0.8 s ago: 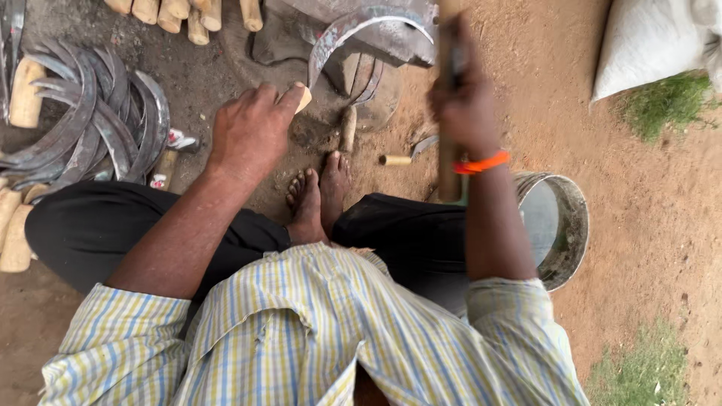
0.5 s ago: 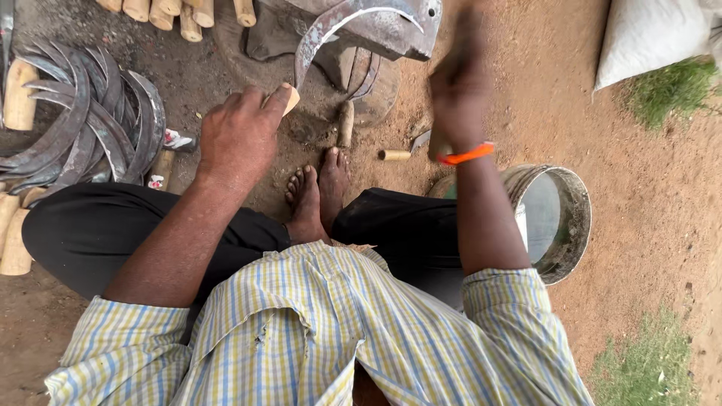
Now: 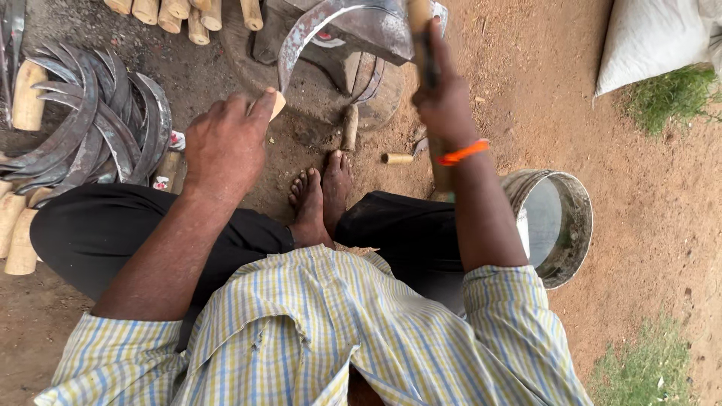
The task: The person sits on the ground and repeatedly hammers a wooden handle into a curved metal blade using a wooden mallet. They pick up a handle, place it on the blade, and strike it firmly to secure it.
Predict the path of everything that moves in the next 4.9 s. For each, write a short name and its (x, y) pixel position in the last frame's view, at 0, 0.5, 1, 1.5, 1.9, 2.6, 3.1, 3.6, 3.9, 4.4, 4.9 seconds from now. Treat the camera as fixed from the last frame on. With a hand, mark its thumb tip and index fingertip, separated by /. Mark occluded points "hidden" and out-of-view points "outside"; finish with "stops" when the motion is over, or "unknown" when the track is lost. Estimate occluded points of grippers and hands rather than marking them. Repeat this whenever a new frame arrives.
curved sickle with wooden handle: (289, 54) (267, 58) (262, 58) (333, 26) (337, 19) (344, 50) (353, 56) (350, 64) (348, 61) (341, 70) (336, 82)
wooden-handled hammer: (425, 51) (459, 61) (434, 70) (480, 62) (410, 57) (534, 45) (540, 44) (548, 49) (445, 45) (443, 57) (480, 52)
left hand: (256, 129)/(264, 94) (239, 130)/(246, 96) (229, 134)/(239, 98) (319, 66)/(321, 55) (326, 59)/(323, 48) (339, 99)/(331, 81) (355, 109)/(347, 90) (343, 116)/(336, 99) (333, 115)/(327, 98) (318, 123)/(318, 111) (307, 130)/(308, 123)
right hand: (434, 90)/(462, 14) (440, 98)/(471, 26) (432, 113)/(452, 49) (459, 110)/(499, 47) (411, 96)/(431, 27) (478, 85)/(554, 45) (476, 101)/(551, 45) (479, 90)/(558, 46) (441, 94)/(464, 25) (440, 102)/(468, 33) (461, 88)/(502, 23)

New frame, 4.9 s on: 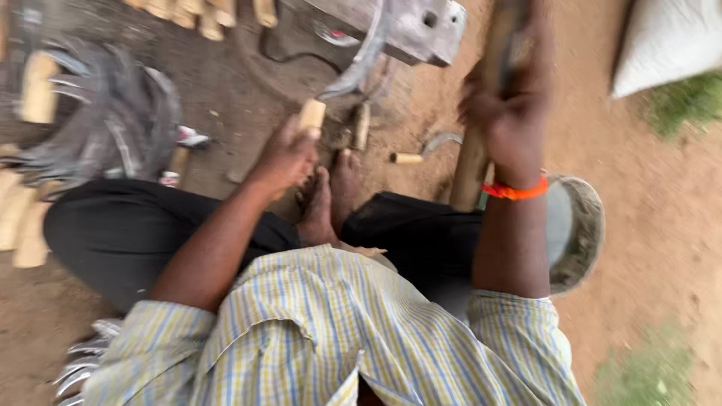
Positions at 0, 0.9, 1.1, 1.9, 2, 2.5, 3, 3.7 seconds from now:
curved sickle with wooden handle: (349, 80) (342, 101) (340, 102) (330, 117) (332, 117) (324, 67) (336, 34) (278, 53)
wooden-handled hammer: (500, 54) (452, 44) (457, 44) (433, 41) (441, 40) (437, 66) (419, 74) (435, 48)
left hand: (318, 129)/(319, 122) (292, 143)/(296, 145) (285, 144)/(290, 144) (265, 149)/(275, 144) (266, 149)/(274, 145) (293, 138)/(280, 101) (304, 110)/(290, 67) (251, 132)/(258, 105)
right hand: (478, 91)/(525, 24) (445, 85)/(473, 6) (443, 80)/(484, 1) (434, 76)/outside (428, 80)/(438, 0) (428, 119)/(450, 54) (413, 127)/(437, 66) (422, 87)/(448, 21)

